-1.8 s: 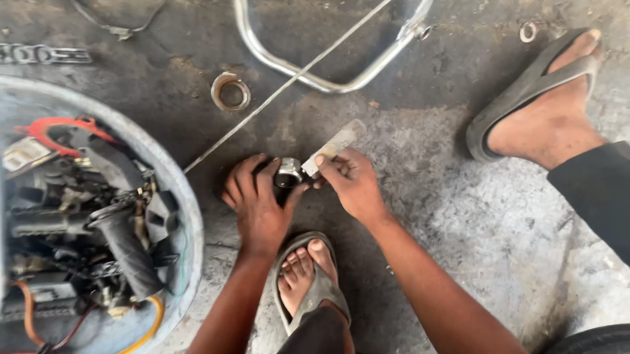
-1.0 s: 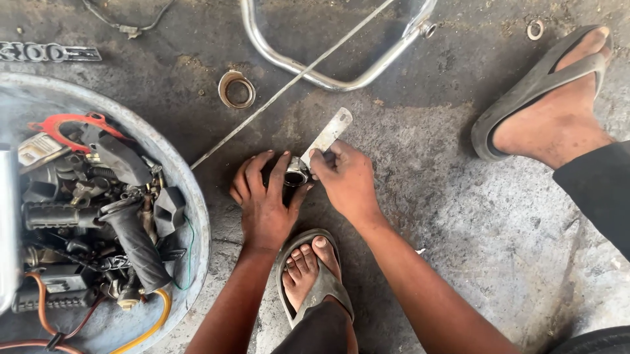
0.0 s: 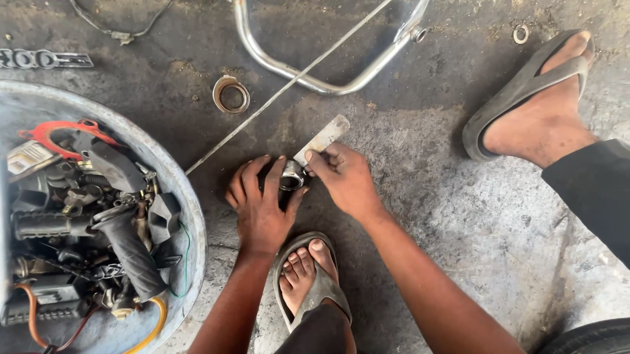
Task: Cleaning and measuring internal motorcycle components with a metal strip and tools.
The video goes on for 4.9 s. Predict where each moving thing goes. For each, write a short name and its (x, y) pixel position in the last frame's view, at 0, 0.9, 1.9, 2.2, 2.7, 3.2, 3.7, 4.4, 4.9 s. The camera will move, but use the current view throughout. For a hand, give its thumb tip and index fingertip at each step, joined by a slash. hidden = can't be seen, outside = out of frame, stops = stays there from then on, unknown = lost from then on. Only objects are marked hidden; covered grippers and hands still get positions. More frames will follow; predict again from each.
flat metal strip: (322, 141) (319, 140) (317, 137) (322, 138) (323, 135) (342, 147) (329, 161) (335, 159) (324, 162)
right hand: (310, 156)/(312, 161) (308, 157)/(313, 165) (309, 153)/(310, 148) (313, 156)/(314, 153) (311, 154)/(314, 155) (328, 163)/(329, 165) (316, 174)/(318, 172) (321, 173)/(320, 172) (308, 172)/(307, 178)

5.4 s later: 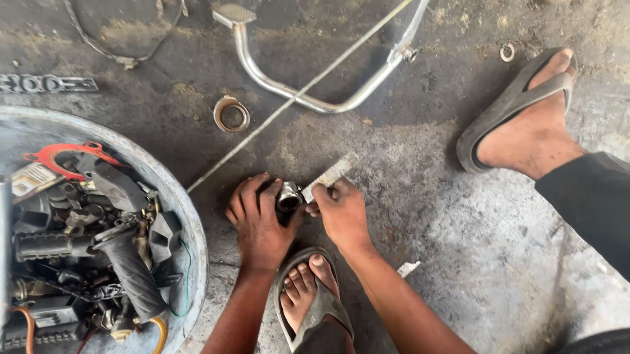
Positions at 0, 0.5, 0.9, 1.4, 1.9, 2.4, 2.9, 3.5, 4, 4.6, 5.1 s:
right hand: (316, 187)/(326, 200) (315, 184)/(314, 190) (311, 185)/(311, 192) (317, 188)/(316, 193) (314, 185)/(314, 192) (313, 184)/(312, 191) (313, 184)/(311, 190) (313, 185)/(315, 194) (314, 186)/(314, 197) (312, 190)/(317, 204) (308, 188)/(307, 196)

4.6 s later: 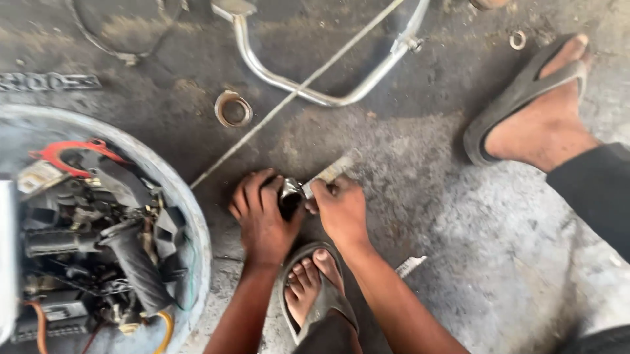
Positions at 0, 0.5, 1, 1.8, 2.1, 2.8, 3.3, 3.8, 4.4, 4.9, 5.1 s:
flat metal strip: (330, 174) (327, 171) (319, 172) (326, 172) (319, 171) (319, 170) (314, 167) (317, 161) (316, 181) (319, 186) (327, 179)
right hand: (315, 182)/(320, 197) (311, 180)/(310, 188) (305, 180)/(306, 192) (311, 178)/(309, 185) (306, 177)/(309, 192) (306, 175)/(306, 184) (299, 179)/(302, 189) (302, 175)/(306, 186) (297, 192)/(301, 190) (298, 193)/(299, 190) (306, 188)/(311, 197)

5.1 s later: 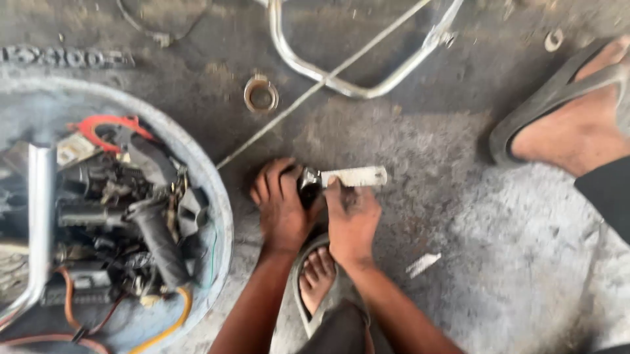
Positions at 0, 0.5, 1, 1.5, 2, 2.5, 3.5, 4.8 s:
flat metal strip: (353, 177) (340, 183) (341, 186) (342, 184) (344, 183) (341, 183) (342, 183) (348, 181)
right hand: (331, 185)/(335, 194) (320, 190)/(326, 189) (323, 189)/(327, 178) (324, 188)/(326, 181) (327, 188)/(330, 177) (324, 187)/(326, 178) (324, 187)/(327, 178) (328, 187)/(330, 181)

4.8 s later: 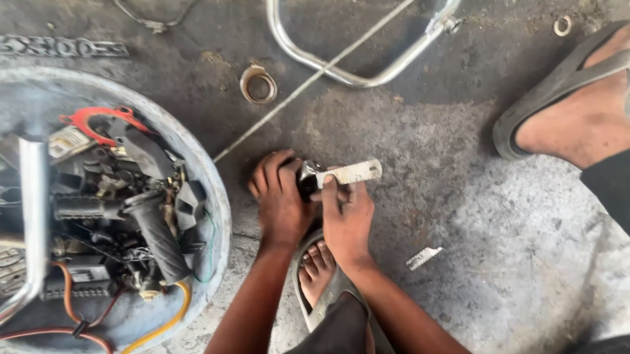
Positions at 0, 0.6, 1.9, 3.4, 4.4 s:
flat metal strip: (348, 174) (344, 140) (347, 140) (339, 134) (343, 134)
right hand: (328, 180)/(331, 174) (327, 154)/(328, 155) (331, 148)/(331, 159) (325, 147)/(322, 151) (328, 144)/(328, 151)

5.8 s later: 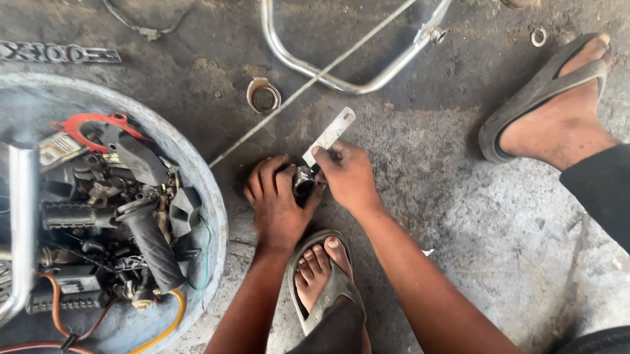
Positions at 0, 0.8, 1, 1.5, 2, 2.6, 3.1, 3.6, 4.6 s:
flat metal strip: (329, 137) (335, 138) (330, 137) (323, 134) (318, 137) (319, 138) (321, 137) (319, 138) (314, 136)

